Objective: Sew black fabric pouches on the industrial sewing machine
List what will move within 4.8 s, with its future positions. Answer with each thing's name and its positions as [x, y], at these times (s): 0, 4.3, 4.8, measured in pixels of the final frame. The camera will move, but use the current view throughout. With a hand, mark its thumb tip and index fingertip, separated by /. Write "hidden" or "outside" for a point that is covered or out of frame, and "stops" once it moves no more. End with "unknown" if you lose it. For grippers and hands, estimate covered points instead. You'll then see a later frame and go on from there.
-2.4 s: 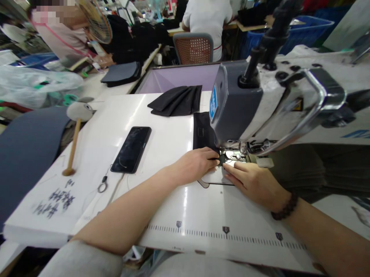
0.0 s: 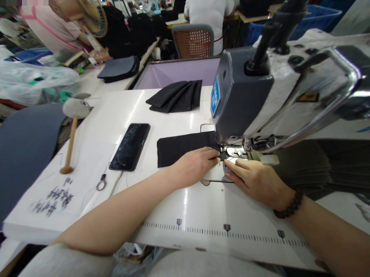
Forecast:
black fabric pouch: [187, 147] [177, 121] [177, 121]
olive fabric pouch piece with black lining: hidden [331, 165] [310, 216]
right hand: [227, 174]/[226, 166] outside outside

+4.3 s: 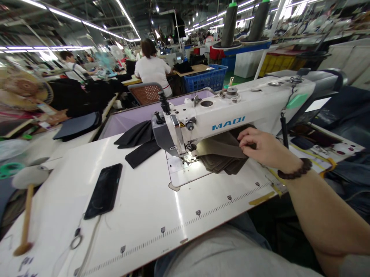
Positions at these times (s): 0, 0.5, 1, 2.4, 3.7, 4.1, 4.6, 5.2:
olive fabric pouch piece with black lining: [223, 146] [228, 176] [219, 183] [178, 210] [178, 198] [179, 195] stops
right hand: [244, 148]/[243, 152] [243, 213]/[241, 220] [234, 223]/[237, 228] [217, 217]/[205, 215] [204, 199]/[198, 191] [201, 191]/[197, 185] [198, 189]/[196, 184] [196, 189]/[197, 183]

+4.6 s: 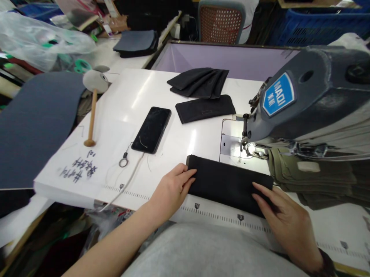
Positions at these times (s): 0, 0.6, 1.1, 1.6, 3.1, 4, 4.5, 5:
olive fabric pouch piece with black lining: [229, 184] [229, 184] [230, 185] [226, 184] [232, 185] [224, 179] [225, 181] [229, 148]
left hand: [192, 178]/[198, 171] [191, 177]/[197, 170] [191, 177]/[196, 169] [191, 175]/[195, 169] [209, 180]/[214, 170] [227, 194]/[225, 167] [208, 189]/[217, 181] [236, 163]/[237, 146]
right hand: [259, 197]/[254, 186] [258, 196]/[254, 185] [257, 199]/[254, 185] [256, 193]/[253, 183] [259, 186]/[249, 177] [232, 196]/[231, 176] [231, 196]/[231, 175] [246, 178]/[241, 166]

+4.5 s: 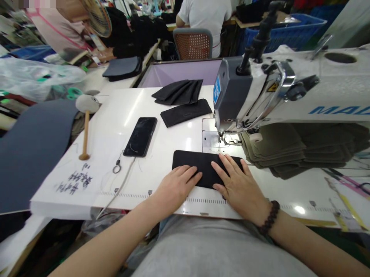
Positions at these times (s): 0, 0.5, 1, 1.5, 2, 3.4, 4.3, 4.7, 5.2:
olive fabric pouch piece with black lining: [207, 168] [208, 141] [211, 139] [211, 137] [210, 135] [210, 131] [206, 119] [204, 118] [193, 153]
left hand: [192, 177]/[200, 170] [216, 153]/[215, 139] [219, 150]/[218, 138] [218, 147]/[218, 136] [218, 145]/[217, 134] [219, 156]/[219, 155] [216, 142]/[217, 143] [216, 144]/[216, 142] [216, 169]/[220, 164]
right hand: [215, 182]/[213, 163] [224, 163]/[221, 154] [226, 159]/[223, 151] [225, 157]/[222, 148] [225, 155]/[223, 145] [227, 161]/[224, 157] [224, 155]/[222, 149] [225, 154]/[223, 150] [228, 167]/[226, 164]

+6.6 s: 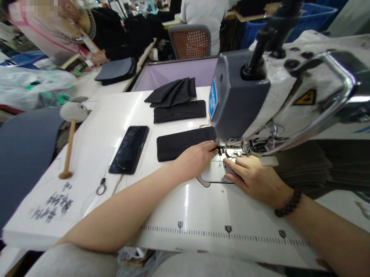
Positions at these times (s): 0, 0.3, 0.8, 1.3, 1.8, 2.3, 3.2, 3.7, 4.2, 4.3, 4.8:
olive fabric pouch piece with black lining: [187, 144] [186, 143] [182, 158] [169, 176] [204, 166] [208, 147] [207, 143] [207, 143] [206, 137] [206, 136] [203, 129]
left hand: [214, 157]/[217, 154] [211, 160]/[217, 154] [190, 175]/[199, 163] [159, 188]/[157, 146] [212, 183]/[211, 167] [220, 162]/[219, 148] [219, 158]/[220, 146] [220, 174]/[219, 174] [219, 166]/[218, 165] [219, 164]/[219, 163] [218, 156]/[217, 156]
right hand: [227, 174]/[225, 163] [227, 174]/[225, 163] [231, 173]/[227, 168] [231, 174]/[227, 170] [230, 182]/[225, 175] [229, 172]/[225, 167] [228, 168]/[223, 162] [229, 181]/[227, 177] [227, 173]/[224, 166] [226, 171]/[223, 163] [226, 169]/[223, 160]

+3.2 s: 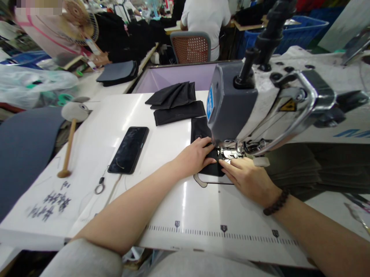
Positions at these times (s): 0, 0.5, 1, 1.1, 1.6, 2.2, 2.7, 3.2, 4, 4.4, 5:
olive fabric pouch piece with black lining: [205, 145] [205, 144] [204, 139] [204, 138] [201, 131] [197, 133] [188, 169] [188, 161] [187, 145] [188, 143] [178, 168]
left hand: [216, 159]/[217, 148] [217, 175]/[215, 175] [216, 167]/[216, 166] [216, 165]/[216, 165] [215, 158]/[214, 157] [214, 166]/[213, 160] [217, 195]/[219, 188] [214, 185]/[220, 177] [212, 159]/[215, 159] [212, 157]/[216, 155] [170, 179]/[185, 166]
right hand: [224, 169]/[220, 164] [225, 181]/[223, 178] [223, 174]/[221, 167] [223, 172]/[220, 165] [223, 170]/[220, 161] [224, 171]/[221, 164] [226, 196]/[226, 191] [224, 187]/[224, 180] [223, 175]/[220, 164] [223, 174]/[221, 164] [230, 177]/[232, 182]

